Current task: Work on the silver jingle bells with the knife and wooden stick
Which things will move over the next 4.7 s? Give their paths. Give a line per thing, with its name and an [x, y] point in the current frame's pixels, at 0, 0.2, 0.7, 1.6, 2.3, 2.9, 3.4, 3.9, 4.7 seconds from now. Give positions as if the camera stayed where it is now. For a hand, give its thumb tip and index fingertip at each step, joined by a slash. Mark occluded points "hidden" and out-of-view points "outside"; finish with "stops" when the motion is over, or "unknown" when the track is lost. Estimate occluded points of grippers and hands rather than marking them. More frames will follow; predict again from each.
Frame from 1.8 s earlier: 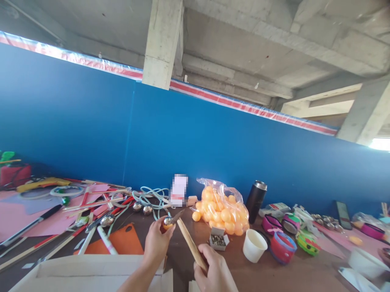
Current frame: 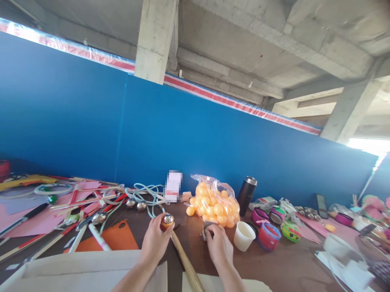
shiny silver jingle bell: [168, 221] [168, 221] [169, 221] [183, 230] [186, 237] [186, 237] [187, 239] [187, 240] [180, 228]
left hand: [170, 223]/[167, 216] [171, 223]/[168, 215] [171, 225]/[169, 216] [187, 237]/[186, 222] [186, 247]/[190, 228] [186, 248]/[191, 230] [186, 249]/[191, 231] [186, 251]/[192, 232] [180, 234]/[183, 219]
right hand: [209, 230]/[207, 233] [212, 227]/[210, 229] [217, 225]/[215, 227] [199, 230]/[198, 231] [194, 234]/[194, 239] [195, 235]/[194, 241] [195, 236]/[195, 241] [193, 237]/[194, 242] [189, 244]/[193, 245]

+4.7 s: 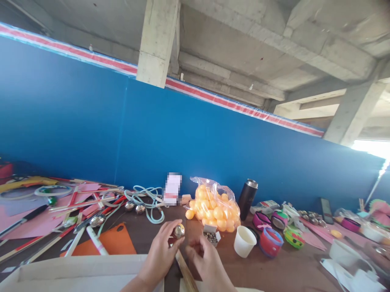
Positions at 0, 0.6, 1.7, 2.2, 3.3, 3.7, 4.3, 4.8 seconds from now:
shiny silver jingle bell: [179, 231] [161, 220] [165, 222] stops
small hammer with wooden handle: [184, 268] [189, 237] [187, 232] [183, 236] [185, 235] [185, 236] [185, 237] [179, 247]
left hand: [179, 238]/[182, 222] [165, 222]/[160, 214] [167, 225]/[164, 215] stops
right hand: [188, 249]/[193, 250] [194, 254]/[193, 251] [190, 249]/[188, 237] [188, 251]/[185, 240] [191, 252]/[187, 239] [191, 253]/[187, 240] [192, 255]/[187, 241] [191, 268]/[182, 254]

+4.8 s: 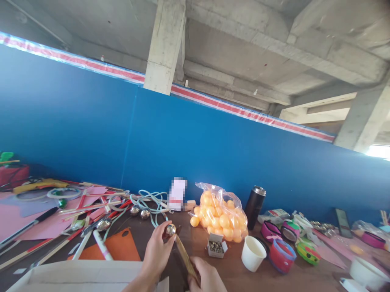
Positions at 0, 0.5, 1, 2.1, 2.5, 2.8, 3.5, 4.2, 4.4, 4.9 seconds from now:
shiny silver jingle bell: [171, 230] [171, 230] [172, 231] [175, 235] [175, 236] [176, 239] [171, 233] [168, 230] stops
small hammer with wooden handle: [185, 257] [186, 257] [186, 257] [186, 258] [186, 259] [187, 262] [191, 249] [190, 247] [195, 241] [190, 248]
left hand: [173, 233]/[171, 222] [173, 235]/[171, 223] [173, 235]/[172, 224] [175, 240]/[176, 228] [176, 241]/[178, 229] [176, 242]/[178, 230] [173, 235]/[172, 224] [171, 233]/[168, 222] stops
right hand: [196, 280]/[186, 264] [197, 281]/[186, 264] [196, 280]/[186, 264] [196, 281]/[186, 265] [194, 281]/[186, 268] [195, 285]/[187, 272] [198, 267]/[192, 255] [200, 268]/[193, 248] [201, 263]/[197, 244] [200, 269]/[192, 249]

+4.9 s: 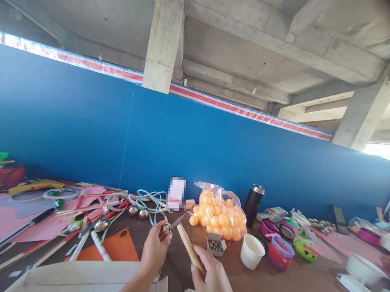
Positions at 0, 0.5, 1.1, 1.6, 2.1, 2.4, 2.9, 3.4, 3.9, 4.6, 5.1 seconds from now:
shiny silver jingle bell: [166, 230] [168, 229] [167, 231] [168, 230] [168, 230] [170, 231] [172, 232] [173, 234] [173, 235] [174, 237] [174, 239]
small hammer with wooden handle: [189, 247] [190, 244] [182, 252] [188, 244] [190, 244] [188, 245] [193, 244] [190, 248] [190, 249] [189, 252] [188, 254]
left hand: [170, 233]/[168, 221] [171, 233]/[168, 221] [169, 236]/[168, 222] [171, 232]/[169, 222] [171, 233]/[169, 222] [171, 234]/[169, 223] [171, 238]/[172, 225] [172, 239]/[174, 227] [173, 240]/[176, 229] [173, 243]/[177, 231] [173, 245]/[177, 232]
right hand: [199, 267]/[191, 248] [199, 264]/[193, 246] [195, 277]/[185, 255] [197, 264]/[193, 247] [199, 263]/[194, 248] [198, 266]/[192, 248] [201, 263]/[196, 247] [201, 270]/[193, 252] [200, 272]/[192, 254] [200, 273]/[191, 257] [198, 277]/[190, 262]

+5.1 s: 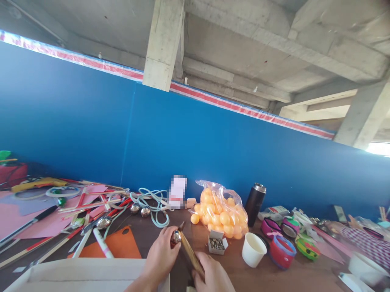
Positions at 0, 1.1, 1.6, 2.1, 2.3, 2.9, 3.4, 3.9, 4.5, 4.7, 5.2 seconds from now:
shiny silver jingle bell: [176, 237] [176, 238] [176, 238] [177, 237] [173, 229] stops
small hammer with wooden handle: [190, 252] [190, 254] [190, 253] [195, 244] [196, 240] [192, 243] [195, 240] [191, 243] [197, 238] [195, 240] [192, 243]
left hand: [175, 243]/[179, 230] [176, 244]/[179, 231] [176, 244]/[179, 231] [175, 242]/[179, 229] [173, 234]/[173, 222] [172, 231]/[170, 220] [173, 231]/[170, 220] [171, 232]/[170, 220] [171, 231]/[170, 220] stops

